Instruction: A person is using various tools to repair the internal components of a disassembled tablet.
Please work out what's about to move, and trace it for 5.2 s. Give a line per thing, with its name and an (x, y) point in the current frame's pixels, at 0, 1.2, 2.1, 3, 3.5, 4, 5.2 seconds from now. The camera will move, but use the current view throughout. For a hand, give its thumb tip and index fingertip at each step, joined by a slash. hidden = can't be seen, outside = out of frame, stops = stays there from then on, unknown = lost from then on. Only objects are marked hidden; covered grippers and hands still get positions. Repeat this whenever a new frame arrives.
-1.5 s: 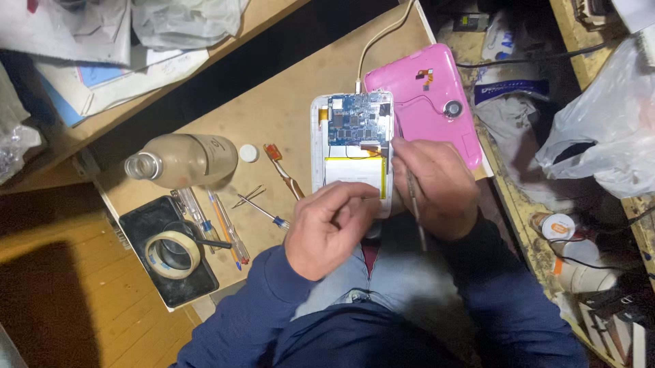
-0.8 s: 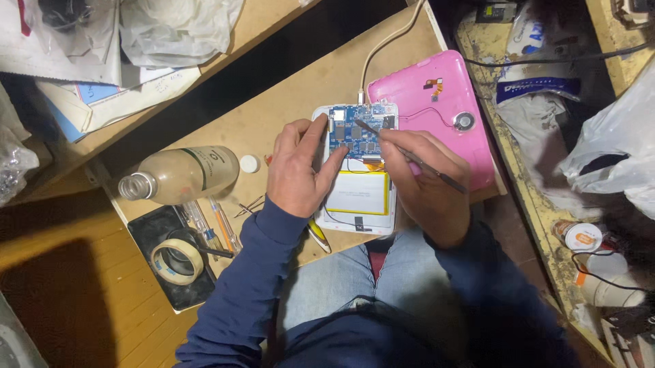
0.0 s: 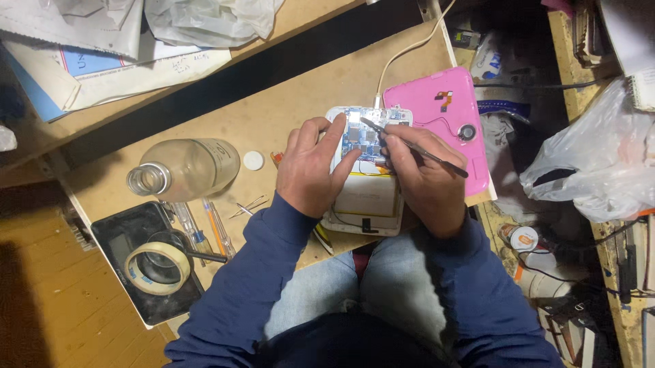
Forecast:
metal spudger tool: (414, 147) (416, 147) (417, 147) (417, 146) (419, 143) (421, 134) (428, 139)
right hand: (392, 134)/(388, 128) (392, 136)/(389, 130) (395, 137)/(391, 130) (393, 138)/(390, 130) (398, 134)/(390, 129) (403, 127)/(392, 127) (404, 127)/(395, 128)

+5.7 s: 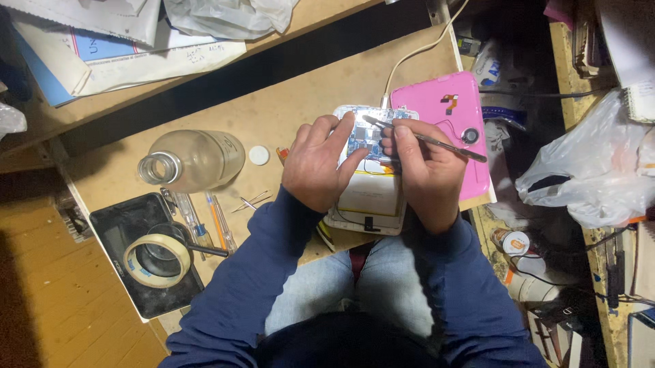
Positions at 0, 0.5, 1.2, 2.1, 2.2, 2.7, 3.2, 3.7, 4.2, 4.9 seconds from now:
metal spudger tool: (425, 138) (424, 135) (425, 149) (364, 151) (363, 151) (362, 151) (361, 151) (361, 149) (361, 149) (438, 77)
left hand: (368, 149)/(352, 116) (367, 150)/(352, 117) (369, 151)/(352, 118) (357, 148)/(351, 117) (356, 148)/(350, 118) (356, 151)/(351, 118) (355, 151)/(352, 117) (356, 150)/(352, 118) (360, 153)/(353, 119) (371, 150)/(351, 116)
right hand: (402, 127)/(397, 122) (401, 125)/(397, 119) (404, 137)/(401, 129) (356, 162)/(355, 143) (355, 162)/(354, 143) (356, 161)/(356, 143) (357, 161)/(356, 146) (356, 160)/(354, 145) (361, 160)/(358, 151) (403, 81)/(396, 89)

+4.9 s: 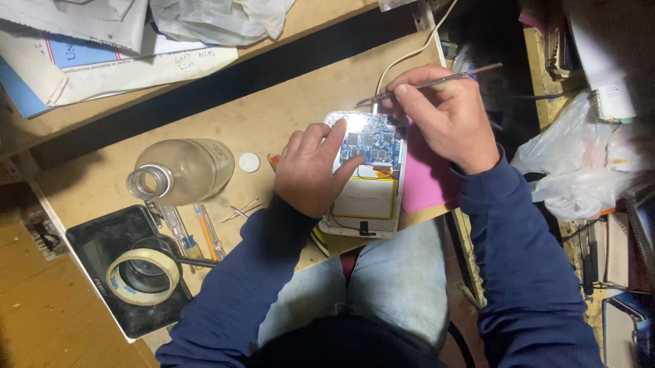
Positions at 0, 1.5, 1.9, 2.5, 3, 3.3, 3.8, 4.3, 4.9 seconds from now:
metal spudger tool: (430, 84) (411, 69) (408, 70) (410, 72) (411, 73) (411, 77) (416, 84) (414, 80) (437, 75)
right hand: (396, 88)/(389, 95) (385, 74)/(377, 92) (385, 74)/(376, 92) (386, 76)/(378, 92) (388, 80)/(379, 93) (390, 83)/(382, 95) (392, 92)/(382, 97) (387, 84)/(382, 99) (409, 74)/(403, 82)

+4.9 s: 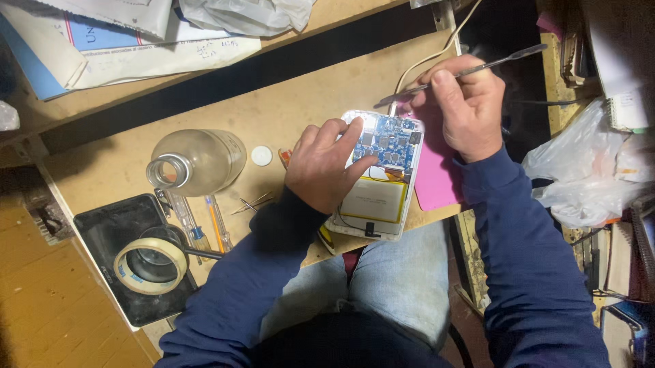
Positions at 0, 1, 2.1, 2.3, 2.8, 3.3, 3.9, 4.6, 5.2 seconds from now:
metal spudger tool: (460, 75) (435, 74) (439, 76) (438, 78) (436, 80) (504, 92) (528, 205) (507, 170) (614, 194)
pink tablet back cover: (440, 162) (440, 162) (440, 162) (440, 162) (440, 162) (440, 162) (440, 162) (440, 162) outside
left hand: (374, 155)/(359, 122) (375, 155)/(358, 122) (374, 156)/(359, 123) (373, 157)/(358, 120) (374, 158)/(359, 121) (376, 159)/(363, 122) (394, 171)/(360, 122) (413, 217)/(367, 136) (405, 212)/(367, 140)
right hand: (430, 73)/(423, 80) (407, 80)/(402, 90) (411, 79)/(404, 93) (411, 81)/(403, 94) (408, 88)/(405, 96) (466, 90)/(453, 100) (515, 189)/(488, 179) (488, 165)/(491, 167) (569, 191)/(558, 193)

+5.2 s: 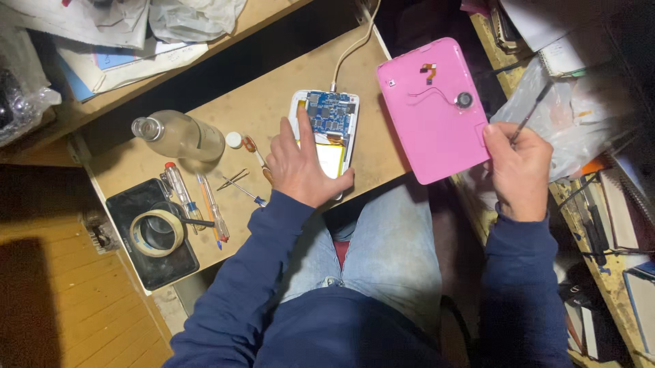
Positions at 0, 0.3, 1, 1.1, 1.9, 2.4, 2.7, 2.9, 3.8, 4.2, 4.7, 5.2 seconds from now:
opened tablet with exposed circuit board: (322, 143) (326, 139) (328, 136) (328, 136) (328, 136) (328, 136) (328, 136) (328, 136) (328, 136) (328, 136) (330, 125) (350, 121)
metal spudger tool: (525, 121) (499, 94) (409, 103) (391, 123) (297, 152) (247, 167) (229, 172) (229, 174) (392, 147) (400, 109) (398, 96) (426, 100)
pink tablet back cover: (435, 110) (402, 101) (324, 125) (313, 130) (215, 172) (198, 184) stops
clear plastic bottle: (180, 136) (180, 136) (180, 136) (180, 136) (58, 210) (97, 257) (114, 244) (123, 232) (240, 95) stops
left hand: (351, 171)/(300, 110) (355, 168)/(310, 117) (187, 176)/(156, 171) (189, 165)/(117, 141) (95, 228)/(4, 195) (128, 274)/(53, 234) (148, 266)/(73, 221) (153, 256)/(80, 205) (263, 114)/(223, 69) (260, 144)/(189, 101) (367, 158)/(301, 106) (374, 171)/(310, 96)
right hand: (488, 127)/(482, 133) (463, 110)/(460, 112) (380, 124)/(381, 128) (366, 129)/(367, 130) (256, 171)/(258, 172) (233, 187)/(244, 190) (229, 193)/(252, 198) (229, 190)/(258, 202) (375, 153)/(371, 151) (387, 117)/(382, 123) (390, 103)/(381, 122) (409, 104)/(398, 98)

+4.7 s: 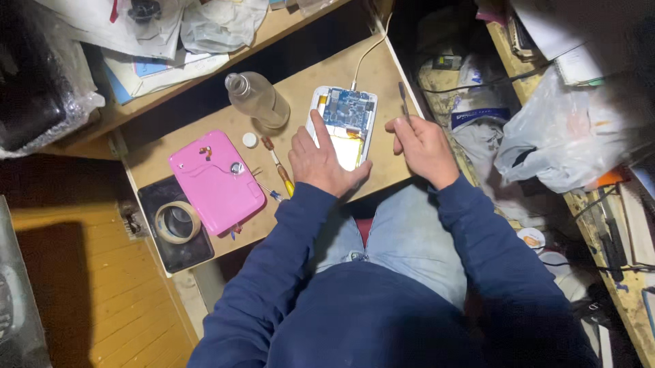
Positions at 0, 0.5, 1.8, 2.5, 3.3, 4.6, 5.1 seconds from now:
opened tablet with exposed circuit board: (341, 133) (358, 130) (360, 126) (359, 130) (354, 141) (345, 144) (343, 143)
metal spudger tool: (405, 108) (430, 113) (427, 92) (424, 110) (415, 83) (394, 89) (396, 88)
left hand: (373, 166)/(313, 114) (377, 179)/(320, 106) (380, 172)/(364, 132) (366, 183)/(355, 112) (321, 167)/(361, 111) (316, 172)/(352, 114) (314, 174)/(350, 114)
right hand: (397, 115)/(388, 132) (413, 116)/(404, 110) (402, 107)/(397, 94) (394, 111)/(393, 93) (392, 95)/(383, 81) (376, 97)/(372, 87) (376, 97)/(373, 85)

